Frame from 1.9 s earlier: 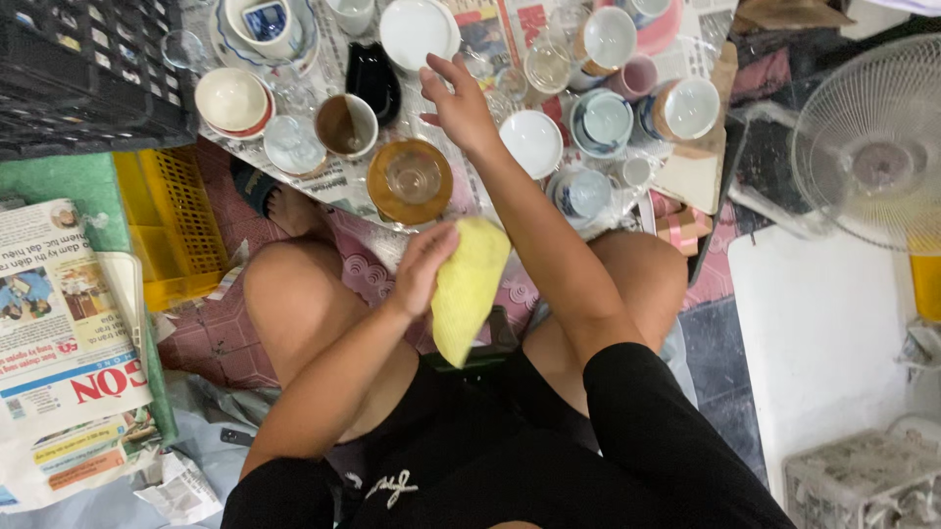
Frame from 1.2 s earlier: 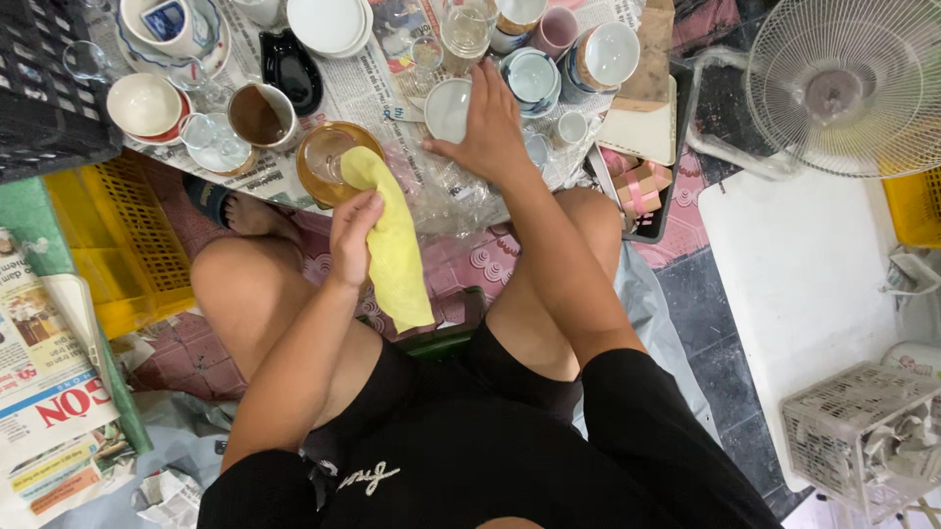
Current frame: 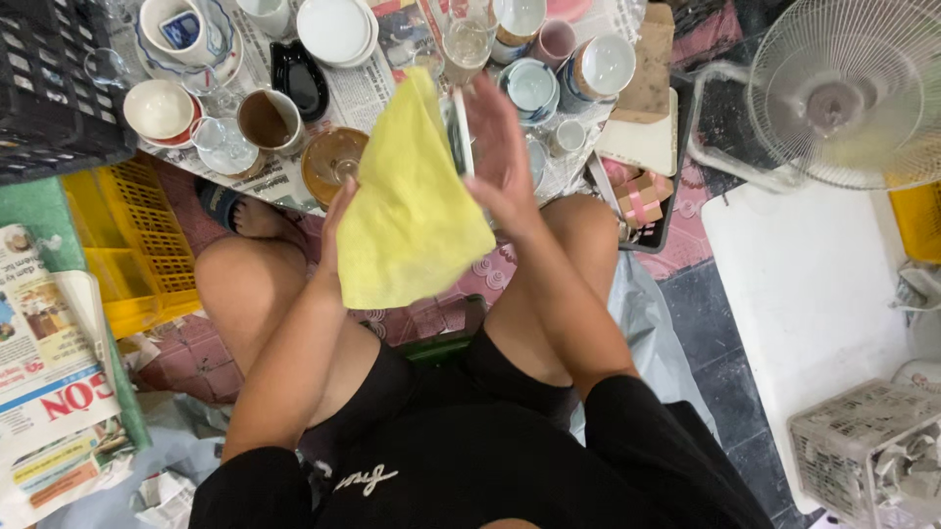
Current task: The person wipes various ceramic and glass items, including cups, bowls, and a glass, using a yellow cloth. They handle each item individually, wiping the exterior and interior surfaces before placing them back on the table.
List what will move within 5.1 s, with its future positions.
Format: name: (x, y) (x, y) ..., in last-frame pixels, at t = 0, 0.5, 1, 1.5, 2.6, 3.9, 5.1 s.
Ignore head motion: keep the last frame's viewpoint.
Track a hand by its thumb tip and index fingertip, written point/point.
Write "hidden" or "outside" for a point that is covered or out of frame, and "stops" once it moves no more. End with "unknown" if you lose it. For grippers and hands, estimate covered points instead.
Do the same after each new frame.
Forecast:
yellow cloth: (407, 206) (413, 267) (422, 253) (359, 235) (425, 209) (397, 177) (366, 233)
small white ceramic dish: (460, 132) (427, 197) (433, 183) (396, 198) (365, 196) (390, 251) hidden
left hand: (351, 181)/(392, 168) (409, 229)/(401, 202) (408, 224)/(405, 203) (376, 190)/(363, 170) (352, 188)/(365, 166) (365, 212)/(389, 213) (400, 219)/(405, 195)
right hand: (458, 187)/(481, 85) (419, 246)/(434, 144) (454, 240)/(437, 136) (408, 255)/(412, 137) (432, 205)/(417, 137) (485, 179)/(493, 200) (417, 205)/(427, 147)

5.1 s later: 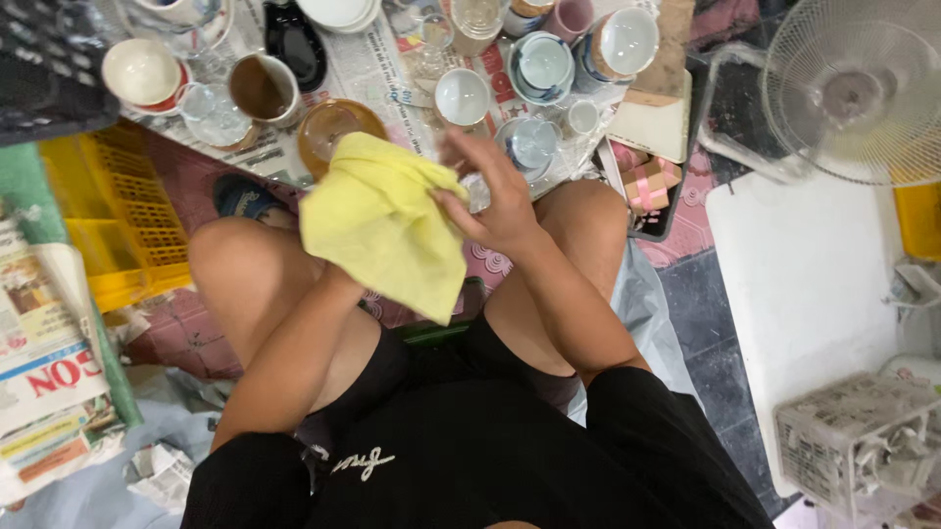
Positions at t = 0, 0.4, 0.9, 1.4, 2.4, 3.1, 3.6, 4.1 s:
yellow cloth: (385, 220) (383, 214) (409, 187) (430, 174) (382, 129) (437, 248) (388, 183) (372, 188)
left hand: (421, 206)/(426, 181) (423, 204)/(426, 177) (409, 199)/(406, 168) (382, 183)/(373, 180) (397, 217)/(387, 218) (432, 208)/(429, 182) (371, 164)/(354, 142) (364, 170)/(344, 143)
right hand: (439, 192)/(454, 131) (432, 191)/(418, 145) (468, 169)/(470, 153) (483, 164)/(483, 152) (537, 132)/(539, 118) (451, 197)/(448, 165) (435, 173)/(449, 170) (414, 214)/(419, 196)

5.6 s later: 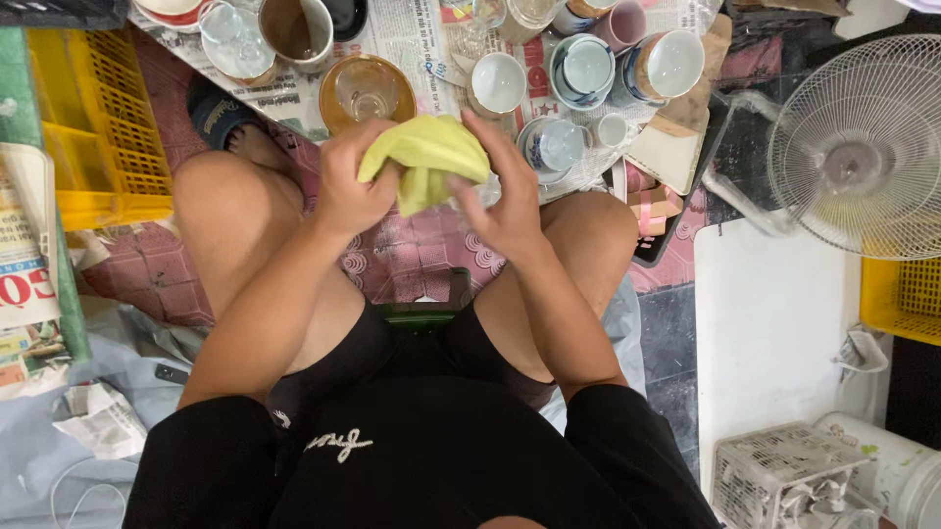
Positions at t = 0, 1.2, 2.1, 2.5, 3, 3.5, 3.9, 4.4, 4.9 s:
yellow cloth: (425, 156) (441, 193) (432, 164) (432, 156) (438, 143) (421, 167) (433, 157) (433, 169) (393, 167)
left hand: (390, 159)/(398, 139) (428, 199)/(439, 179) (438, 192)/(427, 173) (418, 160)/(406, 136) (374, 155)/(408, 124) (418, 159)/(402, 142) (416, 165)/(420, 153) (433, 172)/(426, 143) (331, 149)/(380, 140)
right hand: (455, 180)/(466, 123) (480, 174)/(490, 168) (460, 135)/(455, 125) (469, 139)/(471, 126) (468, 121)/(478, 115) (446, 153)/(467, 147) (481, 136)/(475, 123) (456, 141)/(481, 133) (435, 140)/(461, 129)

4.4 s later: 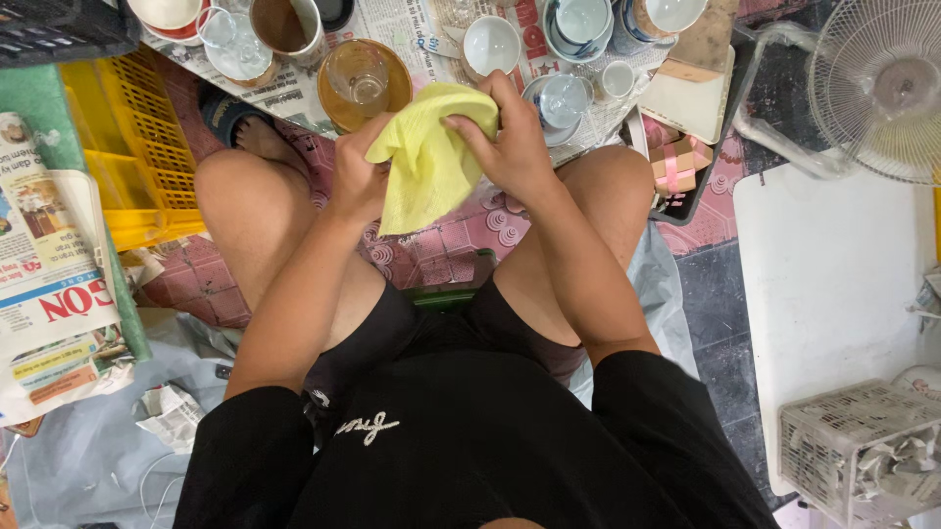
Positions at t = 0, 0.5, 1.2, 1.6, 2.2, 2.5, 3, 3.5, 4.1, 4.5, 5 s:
yellow cloth: (429, 153) (390, 155) (410, 139) (423, 140) (411, 151) (402, 161) (380, 103) (426, 136) (406, 112) (406, 130) (368, 132)
left hand: (429, 156)/(419, 126) (326, 144)/(377, 128) (410, 137)/(404, 121) (409, 138)/(419, 119) (408, 150)/(407, 138) (386, 147)/(390, 135) (356, 120)/(354, 86) (411, 164)/(420, 115) (380, 147)/(366, 101) (391, 147)/(390, 112) (360, 131)/(370, 111)
right hand: (450, 119)/(476, 107) (428, 121)/(454, 106) (434, 129)/(444, 100) (462, 114)/(465, 109) (435, 144)/(462, 133) (434, 145)/(463, 144) (435, 145)/(456, 74) (454, 123)/(470, 54) (459, 134)/(459, 114) (414, 156)/(437, 102) (443, 144)/(449, 118)

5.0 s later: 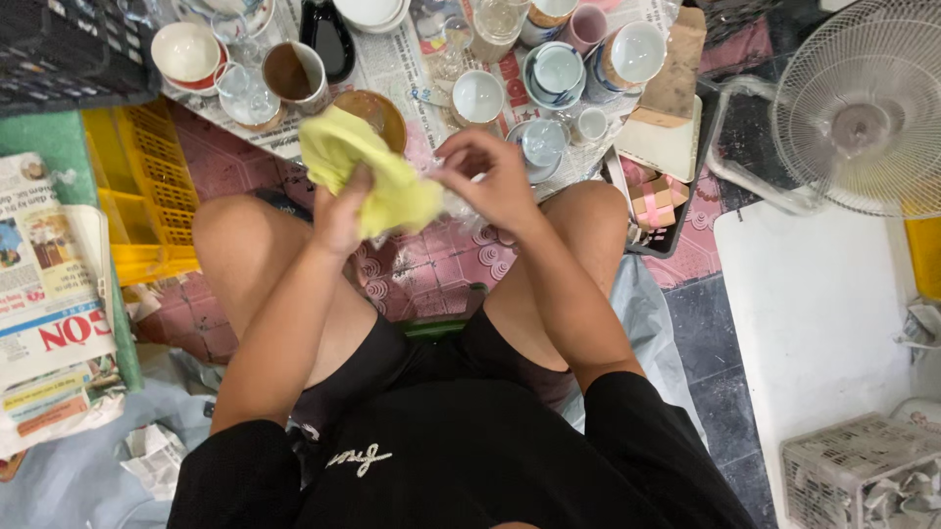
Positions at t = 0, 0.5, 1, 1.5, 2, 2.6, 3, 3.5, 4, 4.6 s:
yellow cloth: (368, 169) (393, 195) (405, 174) (419, 161) (408, 166) (399, 177) (406, 167) (399, 166) (418, 167) (387, 136)
left hand: (361, 168)/(370, 150) (399, 187)/(401, 170) (403, 186)/(407, 154) (413, 183)/(409, 165) (404, 165)/(398, 141) (401, 172)/(387, 135) (382, 173)/(402, 152) (391, 169)/(393, 153) (401, 183)/(407, 171) (379, 154)/(391, 159)
right hand: (436, 179)/(441, 156) (435, 196)/(424, 132) (450, 157)/(456, 152) (462, 143)/(456, 139) (453, 160)/(457, 137) (438, 171)/(429, 131) (460, 145)/(451, 137) (428, 171)/(438, 122) (450, 154)/(440, 131) (515, 115)/(516, 74)

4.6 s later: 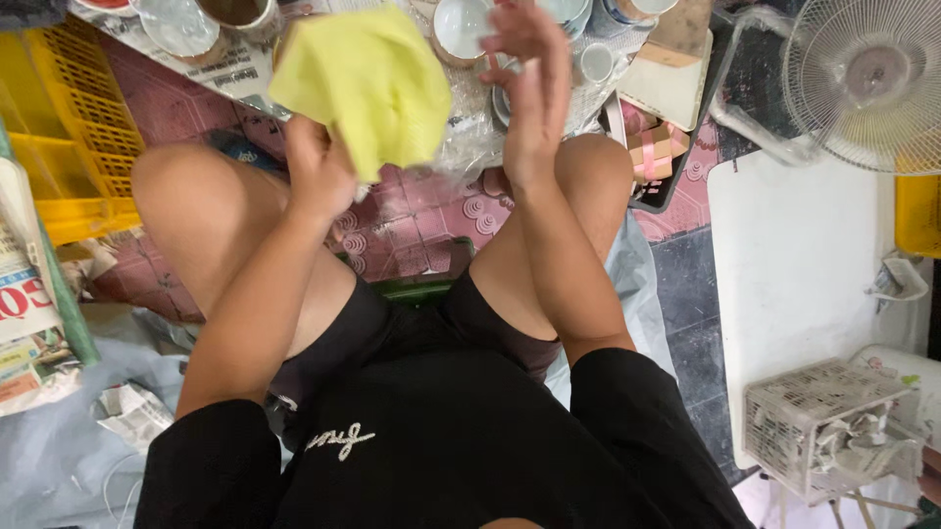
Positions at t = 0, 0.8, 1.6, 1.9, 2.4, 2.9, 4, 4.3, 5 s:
yellow cloth: (365, 88) (384, 115) (386, 121) (382, 122) (385, 134) (391, 141) (455, 90) (526, 91) (392, 169)
small white ceramic dish: hidden hidden hidden hidden hidden hidden (406, 116) (356, 43) outside
left hand: (357, 111)/(371, 116) (365, 121)/(375, 126) (375, 122)/(377, 107) (362, 121)/(367, 105) (374, 125)/(365, 104) (375, 134)/(357, 112) (386, 151)/(374, 160) (312, 67)/(323, 55) outside
right hand: (518, 68)/(520, 15) (431, 103)/(427, 93) (423, 103)/(428, 88) (424, 107)/(418, 76) (405, 123)/(424, 105) (437, 113)/(420, 93) (486, 83)/(490, 63) (560, 69)/(541, 54) (480, 148)/(475, 154)

